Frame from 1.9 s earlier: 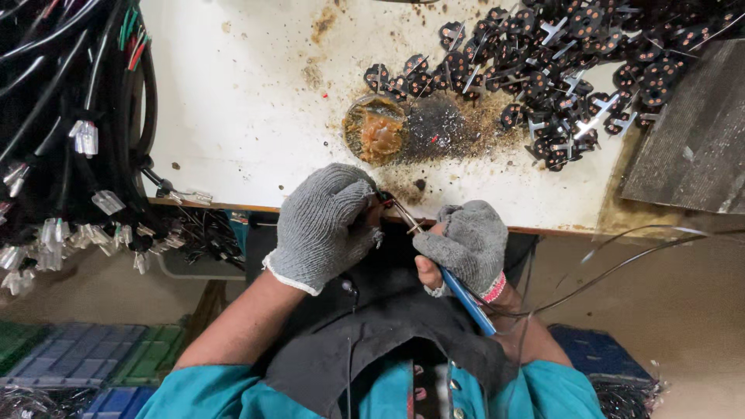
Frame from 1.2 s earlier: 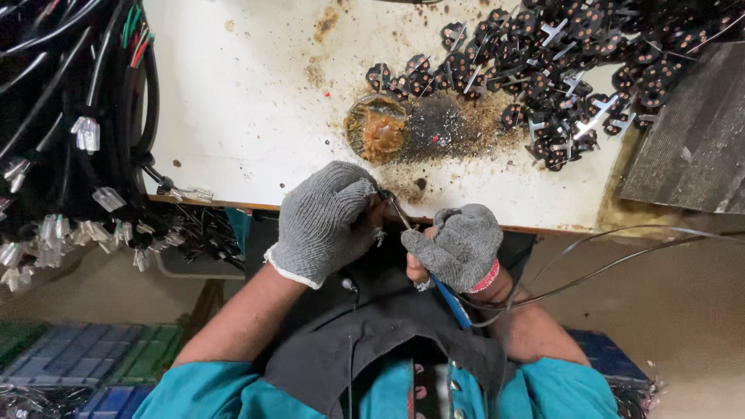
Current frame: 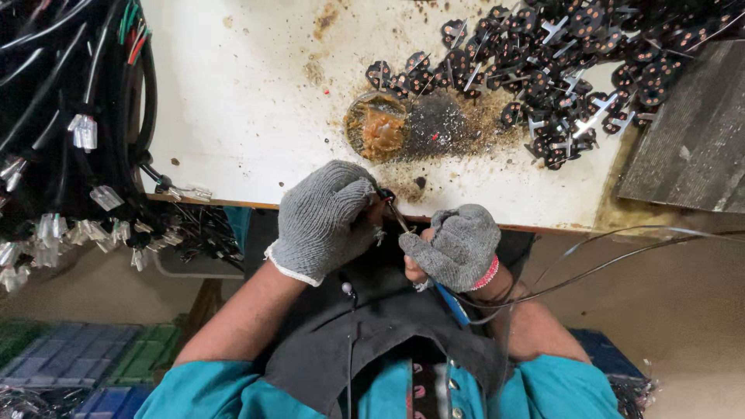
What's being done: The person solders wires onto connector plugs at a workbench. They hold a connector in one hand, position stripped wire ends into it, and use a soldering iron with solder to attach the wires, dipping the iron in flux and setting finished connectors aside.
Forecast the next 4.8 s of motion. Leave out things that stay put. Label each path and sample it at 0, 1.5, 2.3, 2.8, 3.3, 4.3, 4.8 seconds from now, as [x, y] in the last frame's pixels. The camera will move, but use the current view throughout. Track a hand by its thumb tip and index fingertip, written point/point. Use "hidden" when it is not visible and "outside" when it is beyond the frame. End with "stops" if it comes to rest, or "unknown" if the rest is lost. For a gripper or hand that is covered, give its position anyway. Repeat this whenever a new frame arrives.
blue-handled soldering iron: [432, 272] [473, 208] [451, 202] [438, 226] [480, 236] [481, 236] [450, 223]
black cable with round connector: [382, 200] [381, 196] [381, 196] [383, 197] [383, 196] [302, 187] hidden
round black connector plug: hidden [431, 193] [420, 184] [422, 176] [421, 186] stops
left hand: [378, 205]/[369, 199] [381, 201]/[370, 198] [375, 210]/[371, 203] [381, 202]/[370, 200] [379, 201]/[373, 194] [321, 178]/[312, 161] [369, 218]/[371, 199]
right hand: [413, 260]/[404, 245] [439, 196]/[446, 188] [434, 187]/[428, 173] [421, 211]/[428, 206] [436, 210]/[438, 198] [439, 216]/[468, 212] [423, 195]/[422, 191]

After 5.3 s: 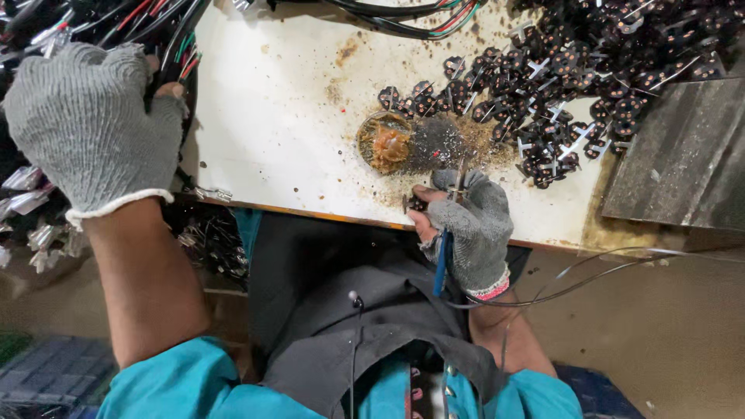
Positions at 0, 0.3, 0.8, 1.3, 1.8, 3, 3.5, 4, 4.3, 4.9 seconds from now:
blue-handled soldering iron: [448, 228] [446, 229] [502, 267] [469, 262] [474, 262] [469, 263] [473, 257] [470, 231] [449, 225] [458, 257]
black cable with red and green wires: hidden [79, 93] [361, 252] [383, 262] [384, 230] [386, 236] [385, 246] [320, 162] [324, 163] [377, 214]
round black connector plug: [416, 204] [415, 201] [415, 199] [415, 199] [415, 199] [415, 199] [415, 199] [415, 199] [413, 201] [394, 206]
left hand: [164, 109]/[138, 96] [102, 148]/[84, 136] [316, 275]/[314, 257] [385, 274]/[383, 249] [376, 243]/[380, 231] [392, 251]/[389, 234] [396, 255]/[384, 244] [351, 171]/[337, 170] [352, 165]/[336, 166] [383, 224]/[368, 219]
right hand: [413, 212]/[420, 198] [414, 210]/[421, 196] [444, 262]/[445, 249] [409, 260]/[417, 253] [413, 253]/[423, 254] [417, 252]/[443, 247] [416, 251]/[422, 250] [431, 209]/[440, 206] [418, 216]/[430, 220] [429, 275]/[443, 223]

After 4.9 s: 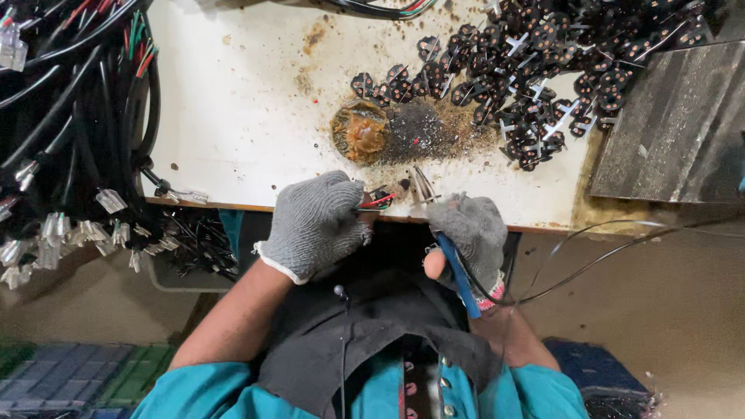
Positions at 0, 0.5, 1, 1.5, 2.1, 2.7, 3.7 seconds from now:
blue-handled soldering iron: [447, 246] [447, 263] [435, 266] [427, 264] [436, 267] [433, 266] [466, 244]
black cable with red and green wires: [363, 206] [370, 207] [376, 205] stops
right hand: [418, 266]/[430, 212] [414, 254]/[420, 237] [418, 247]/[413, 239] [405, 248]/[421, 260] [414, 256]/[408, 242] [416, 252]/[410, 239] [434, 229]/[442, 210]

